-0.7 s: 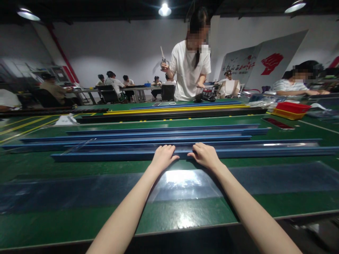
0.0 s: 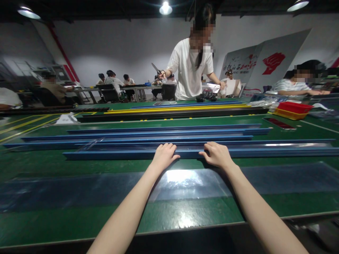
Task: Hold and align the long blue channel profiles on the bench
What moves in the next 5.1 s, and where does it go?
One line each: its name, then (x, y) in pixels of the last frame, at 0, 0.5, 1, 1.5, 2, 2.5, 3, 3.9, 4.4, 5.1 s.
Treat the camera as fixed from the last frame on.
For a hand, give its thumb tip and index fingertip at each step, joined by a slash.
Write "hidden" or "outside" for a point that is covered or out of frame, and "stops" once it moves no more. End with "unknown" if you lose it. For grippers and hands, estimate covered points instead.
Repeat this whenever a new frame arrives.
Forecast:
long blue channel profile: (204, 151) (205, 150) (206, 150) (210, 150) stops
right hand: (200, 152)/(206, 153) (191, 154)/(197, 154) (192, 154)/(198, 153) (197, 153)/(203, 153) (193, 154)/(194, 152) stops

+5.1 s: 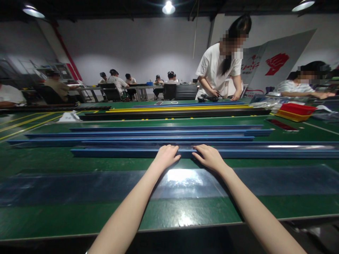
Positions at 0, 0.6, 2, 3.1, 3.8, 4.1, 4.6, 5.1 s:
long blue channel profile: (212, 151) (213, 151) (212, 151) (214, 150) (222, 150) (221, 151) (223, 151) (229, 151)
right hand: (193, 154)/(193, 151) (194, 154)/(193, 150) (191, 154)/(192, 153) (194, 151)/(197, 154) (197, 152)/(200, 153) (190, 151)/(193, 153) (194, 152)/(199, 153) (203, 152)/(207, 152)

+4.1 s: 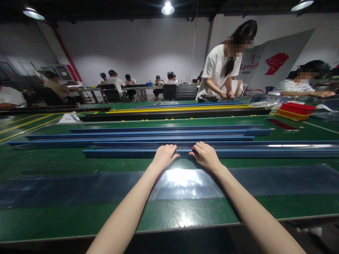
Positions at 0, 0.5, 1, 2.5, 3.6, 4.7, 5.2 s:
long blue channel profile: (221, 151) (223, 151) (229, 151) (234, 151) stops
right hand: (190, 152)/(193, 153) (194, 152)/(199, 153) (203, 152)/(207, 152) (199, 153)/(201, 153) (196, 154)/(195, 150) (196, 154)/(198, 153) (196, 154)/(198, 154)

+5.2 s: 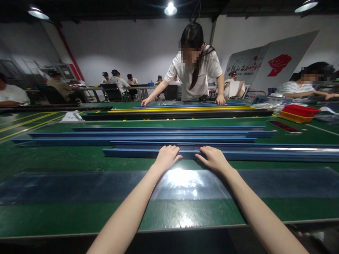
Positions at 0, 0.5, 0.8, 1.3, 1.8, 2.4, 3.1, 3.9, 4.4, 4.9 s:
long blue channel profile: (236, 153) (236, 153) (236, 154) (233, 152) (227, 152) (223, 151) (223, 154) stops
left hand: (182, 157)/(178, 153) (182, 157)/(178, 153) (183, 157)/(178, 152) (185, 155)/(178, 154) (177, 147)/(172, 151) (155, 155)/(153, 152) (158, 156)/(154, 156) (159, 157)/(156, 156) stops
right hand: (197, 155)/(200, 155) (197, 155)/(200, 155) (197, 155)/(200, 155) (197, 154)/(200, 155) (190, 154)/(194, 155) (172, 153)/(177, 153) (180, 153)/(184, 157) (169, 157)/(171, 157) (168, 157)/(168, 154) (168, 157)/(168, 154)

